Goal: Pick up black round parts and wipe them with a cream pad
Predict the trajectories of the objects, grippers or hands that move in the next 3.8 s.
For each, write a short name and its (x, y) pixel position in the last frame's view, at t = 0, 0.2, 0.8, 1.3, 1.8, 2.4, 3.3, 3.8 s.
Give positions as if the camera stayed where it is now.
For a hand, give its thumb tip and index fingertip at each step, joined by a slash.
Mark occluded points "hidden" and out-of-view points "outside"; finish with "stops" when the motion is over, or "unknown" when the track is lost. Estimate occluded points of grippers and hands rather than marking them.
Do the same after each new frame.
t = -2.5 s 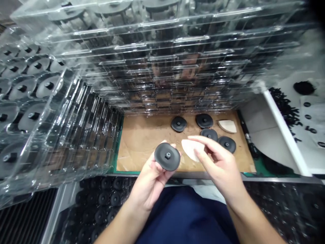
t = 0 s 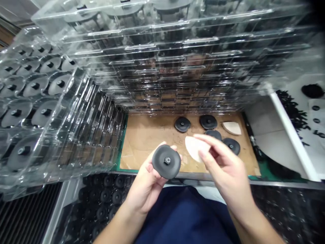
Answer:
black round plastic part: (167, 161) (167, 162) (171, 172) (171, 177) (173, 179) (172, 168) (167, 176) (162, 178)
cream wedge-shaped pad: (196, 148) (167, 170) (172, 157) (195, 167) (178, 156) (200, 155) (193, 154) (184, 156)
left hand: (161, 168)/(165, 145) (171, 166)/(170, 147) (176, 179)/(174, 151) (173, 186)/(176, 158) (173, 192)/(176, 157) (172, 182)/(172, 149) (169, 188)/(171, 155) (145, 179)/(171, 156)
right hand: (191, 155)/(185, 146) (174, 170)/(161, 166) (192, 164)/(173, 165) (197, 165)/(191, 159) (196, 164)/(177, 157) (196, 158)/(189, 150) (191, 153)/(186, 149) (189, 157)/(182, 154)

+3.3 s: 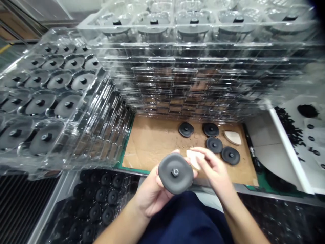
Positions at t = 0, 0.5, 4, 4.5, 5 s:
cream wedge-shaped pad: (195, 159) (186, 160) (183, 159) stops
left hand: (178, 182)/(179, 155) (156, 172)/(179, 156) unknown
right hand: (195, 156)/(190, 152) (192, 160)/(185, 157) outside outside unknown

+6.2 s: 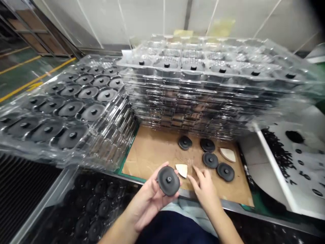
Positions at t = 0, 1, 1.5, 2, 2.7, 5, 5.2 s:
black round plastic part: (169, 180) (174, 161) (180, 177) (183, 220) (168, 177) hidden (167, 167)
cream wedge-shaped pad: (182, 170) (168, 154) (188, 191) (166, 200) (191, 180) (165, 168) (182, 173)
left hand: (156, 179)/(167, 165) (176, 170)/(175, 156) (177, 195)/(177, 168) (183, 195)/(187, 199) (165, 182)/(174, 169) unknown
right hand: (190, 174)/(190, 167) (177, 166)/(169, 155) (192, 198)/(182, 192) (178, 200)/(165, 203) (192, 181)/(189, 175) (182, 174)/(167, 173) (183, 171)/(178, 168)

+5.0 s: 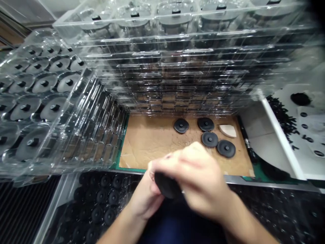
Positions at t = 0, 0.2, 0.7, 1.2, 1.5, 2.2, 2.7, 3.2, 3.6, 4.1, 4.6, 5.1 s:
black round plastic part: hidden (157, 166) (158, 167) (168, 171) (165, 172) (171, 172) (166, 163) (165, 168) (173, 173) (171, 168) (169, 151) (170, 165)
cream wedge-shaped pad: (152, 166) (180, 160) (156, 184) (174, 162) (193, 156) (178, 165) (182, 170) (170, 181) (182, 166) (169, 148) (188, 159) (160, 152)
right hand: (174, 169)/(157, 170) (181, 158)/(174, 155) (160, 182)/(147, 176) (185, 172)/(170, 169) (192, 155)/(185, 150) (188, 174)/(169, 170) (185, 161)/(180, 158) (166, 174)/(155, 173) (189, 169)/(175, 165) (179, 149)/(167, 148) (186, 156)/(181, 154) (167, 157)/(155, 152)

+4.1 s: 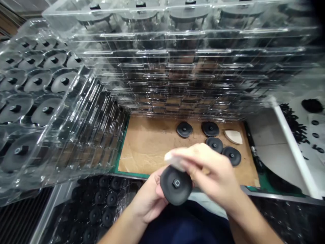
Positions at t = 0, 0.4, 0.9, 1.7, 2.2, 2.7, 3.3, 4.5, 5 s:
black round plastic part: (176, 184) (173, 161) (174, 178) (169, 197) (172, 198) (174, 201) (167, 184) (168, 183) (173, 192)
cream wedge-shaped pad: (175, 161) (192, 166) (164, 166) (198, 176) (195, 186) (195, 187) (195, 180) (174, 208) (184, 185)
left hand: (164, 189)/(182, 164) (164, 163)/(173, 147) (173, 175)/(173, 157) (169, 206)/(176, 173) (172, 209)/(179, 174) (171, 212)/(177, 173) (159, 193)/(164, 162) (179, 197)/(170, 162) (165, 210)/(172, 166)
right hand: (186, 162)/(172, 160) (189, 164)/(183, 160) (173, 173)/(159, 166) (199, 173)/(192, 168) (190, 184)/(181, 178) (186, 186)/(177, 179) (197, 182)/(186, 176) (173, 200)/(159, 196) (201, 200)/(183, 183)

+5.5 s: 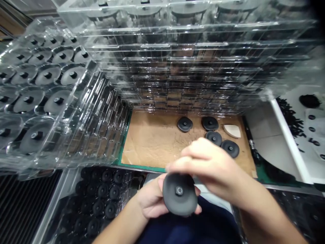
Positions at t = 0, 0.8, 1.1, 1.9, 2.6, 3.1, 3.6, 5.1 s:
black round plastic part: (180, 193) (164, 162) (170, 165) (175, 173) (165, 181) (166, 178) (165, 171) (179, 212)
cream wedge-shaped pad: (169, 168) (178, 182) (201, 177) (193, 178) (192, 152) (202, 165) (184, 151) (163, 195)
left hand: (181, 185)/(188, 179) (173, 175)/(155, 145) (180, 180)/(160, 144) (178, 185)/(174, 153) (160, 187)/(173, 161) (164, 187)/(173, 158) (159, 178)/(165, 153) (175, 178)/(192, 191)
right hand: (185, 171)/(170, 177) (183, 177)/(170, 170) (202, 172)/(196, 167) (195, 178)/(180, 173) (195, 150)/(187, 147) (198, 169)/(190, 155) (187, 153)/(180, 149) (171, 192)/(160, 203)

